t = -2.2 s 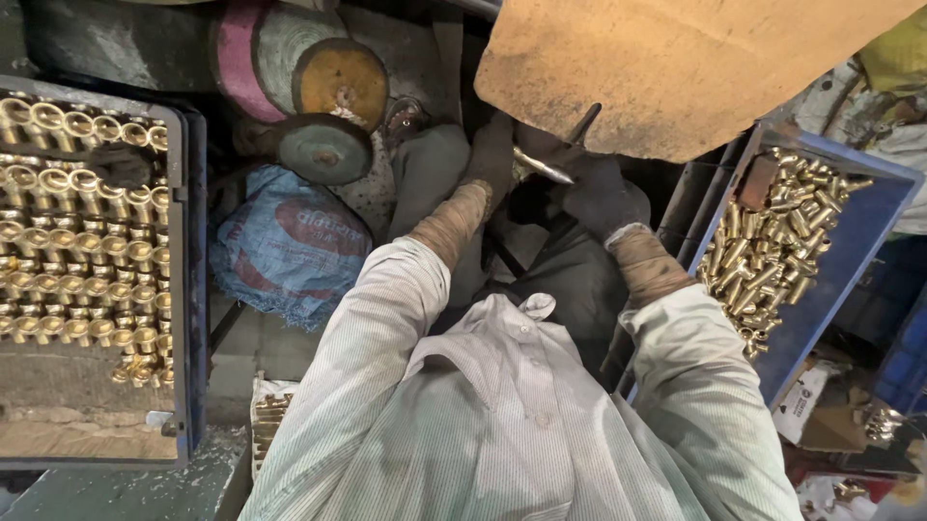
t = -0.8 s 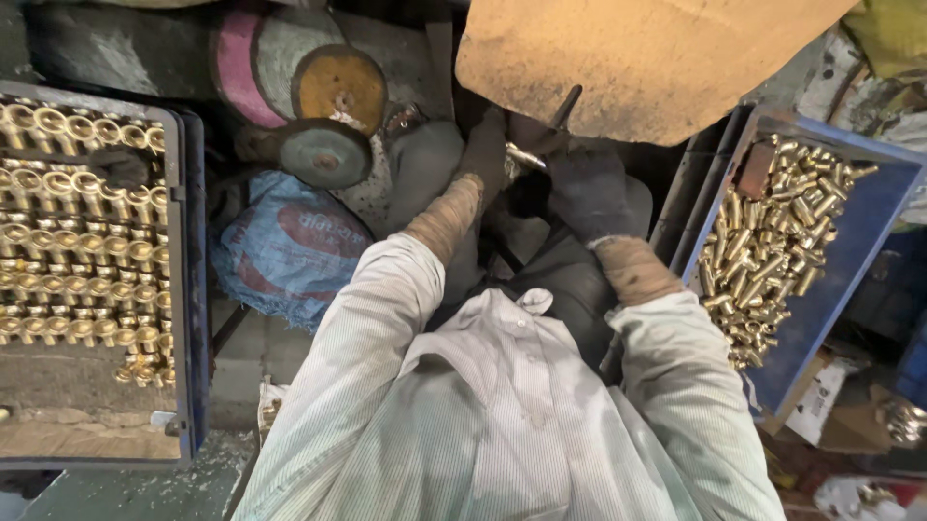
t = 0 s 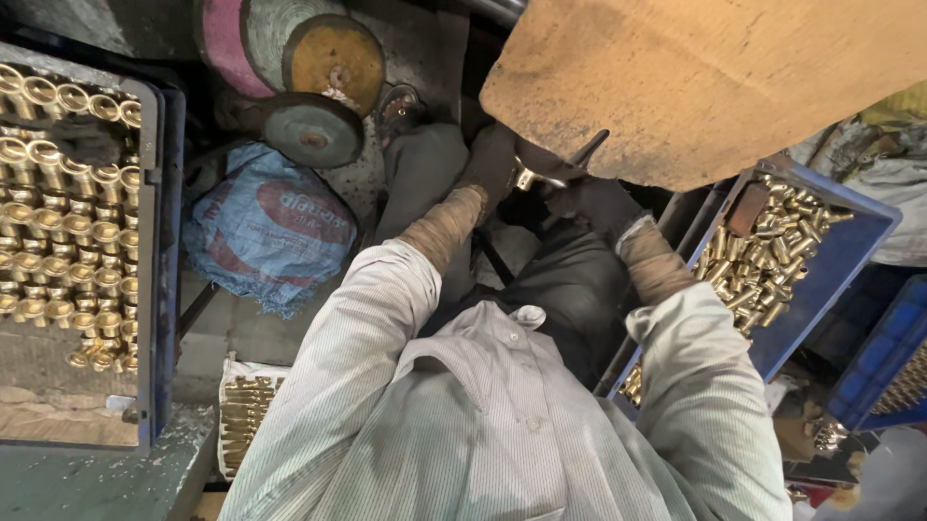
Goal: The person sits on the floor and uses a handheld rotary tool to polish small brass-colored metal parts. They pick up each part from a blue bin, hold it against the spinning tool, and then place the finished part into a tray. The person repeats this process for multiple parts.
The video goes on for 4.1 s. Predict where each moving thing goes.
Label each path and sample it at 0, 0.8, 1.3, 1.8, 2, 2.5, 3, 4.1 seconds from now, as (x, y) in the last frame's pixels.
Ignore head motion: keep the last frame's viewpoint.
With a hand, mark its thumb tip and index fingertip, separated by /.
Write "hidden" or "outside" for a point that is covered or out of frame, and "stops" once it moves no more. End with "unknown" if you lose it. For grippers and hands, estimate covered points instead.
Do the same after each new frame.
brass T-shaped fitting: (526, 175) (522, 163) (528, 170) (526, 173) (524, 171) (532, 207) (505, 178) (483, 174)
steel holding rod: (556, 182) (545, 184) (557, 185) (552, 178) (551, 186) (575, 229) (543, 188) (510, 172)
left hand: (509, 118)/(521, 128) (506, 108)/(511, 104) (508, 113)/(517, 127) (509, 111)/(512, 111) (506, 127)/(512, 138) (511, 184)/(513, 169) (470, 161)/(476, 132) (465, 158)/(472, 135)
right hand: (563, 213)/(553, 203) (557, 194)/(557, 186) (555, 196)/(554, 177) (567, 202)/(555, 196) (557, 216)/(552, 201) (576, 247)/(575, 236) (561, 180)/(557, 175) (518, 179)/(510, 174)

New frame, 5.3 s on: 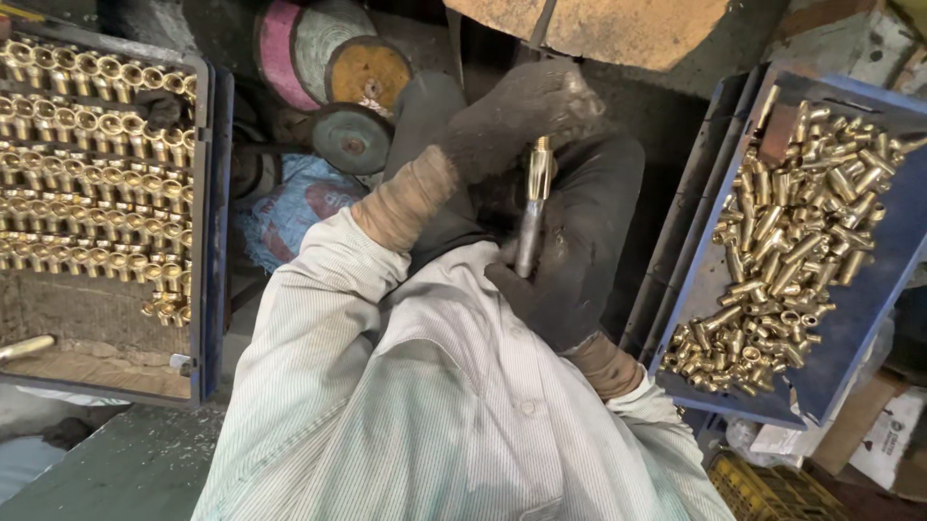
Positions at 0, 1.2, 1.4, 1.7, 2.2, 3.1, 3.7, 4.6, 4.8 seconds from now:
brass T-shaped fitting: (540, 169) (524, 114) (529, 116) (526, 115) (523, 122) (551, 181) (562, 180) (503, 110) (504, 113)
steel holding rod: (529, 237) (550, 117) (552, 118) (559, 120) (562, 119) (525, 254) (536, 250) (523, 118) (526, 114)
left hand: (582, 124)/(591, 110) (506, 94)/(510, 85) (511, 88)/(514, 96) (505, 69)/(521, 82) (519, 108)/(511, 97) (579, 129)/(597, 116) (605, 126)/(625, 120) (489, 85)/(492, 76) (492, 93)/(493, 83)
right hand: (491, 263)/(547, 198) (556, 128)/(557, 124) (569, 124)/(566, 121) (584, 137)/(572, 114) (582, 110)/(569, 117) (479, 274)/(534, 220) (480, 289)/(552, 231) (536, 121)/(539, 121) (545, 107)/(547, 114)

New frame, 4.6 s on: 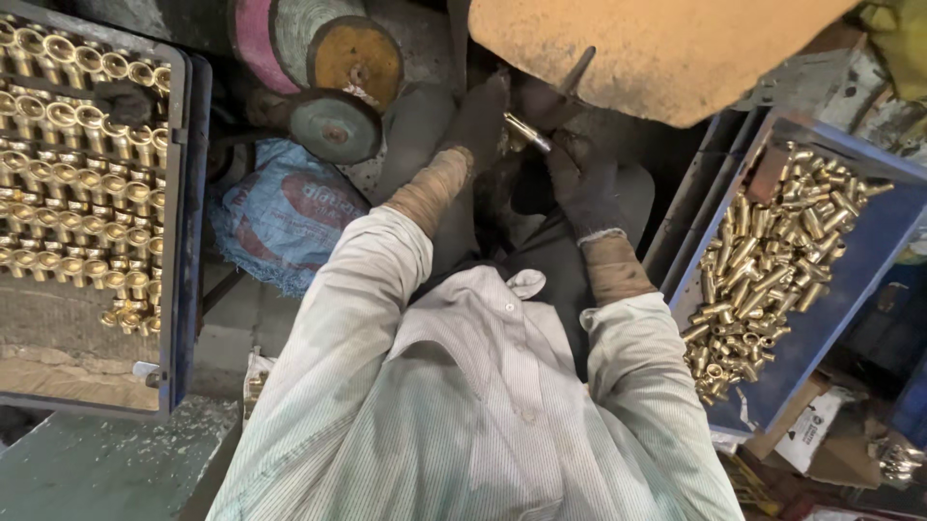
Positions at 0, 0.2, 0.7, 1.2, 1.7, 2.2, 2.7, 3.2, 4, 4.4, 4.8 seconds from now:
brass T-shaped fitting: (519, 127) (517, 127) (523, 131) (515, 115) (515, 127) (506, 129) (506, 131) (504, 126) (568, 229) (564, 212) (528, 132)
steel holding rod: (542, 143) (543, 136) (560, 139) (557, 133) (561, 143) (537, 138) (548, 136) (543, 133) (535, 290) (539, 277) (559, 164)
left hand: (504, 96)/(507, 84) (504, 102)/(505, 89) (502, 84)/(510, 100) (492, 95)/(496, 81) (494, 99)/(495, 93) (487, 105)/(491, 97) (488, 120)/(492, 106) (487, 102)/(490, 98) (606, 175)/(610, 174) (598, 160)/(609, 163) (516, 83)/(523, 98)
right hand: (555, 148)/(557, 148) (565, 132)/(564, 138) (575, 125)/(561, 132) (556, 142)/(569, 122) (556, 141)/(561, 129) (559, 129)/(550, 134) (564, 134)/(546, 129) (551, 135)/(555, 135) (493, 325)/(514, 277) (507, 304)/(521, 282) (555, 178)/(553, 162)

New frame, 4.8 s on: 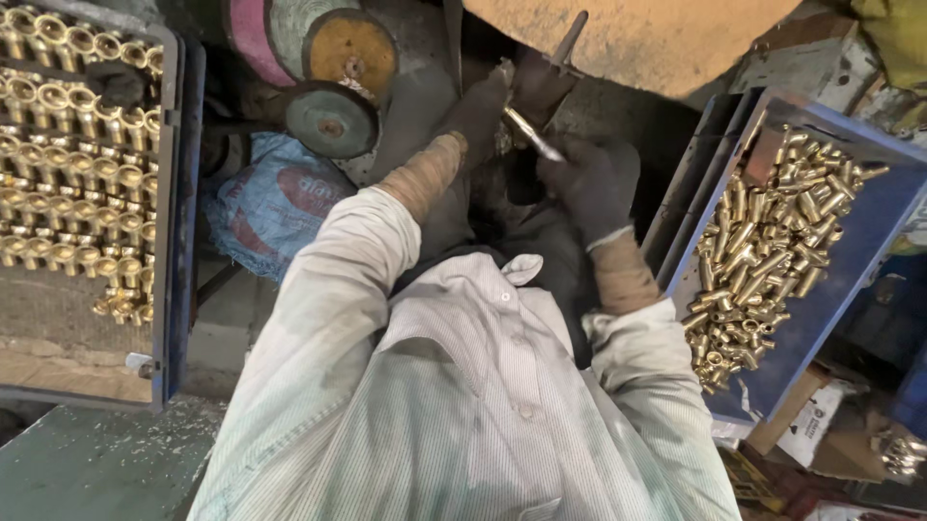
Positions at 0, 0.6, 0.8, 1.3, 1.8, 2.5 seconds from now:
brass T-shaped fitting: (517, 123) (513, 110) (510, 148) (541, 221) (540, 213) (508, 123)
steel holding rod: (547, 151) (538, 115) (527, 205) (519, 293) (532, 284) (527, 133)
left hand: (505, 77)/(513, 93) (498, 61)/(508, 87) (514, 76)/(524, 99) (553, 163)/(585, 147) (550, 155)/(562, 150) (491, 97)/(494, 84)
right hand: (544, 163)/(542, 149) (553, 133)/(549, 120) (511, 226)/(518, 196) (478, 323)/(504, 301) (502, 310)/(513, 295) (536, 143)/(532, 143)

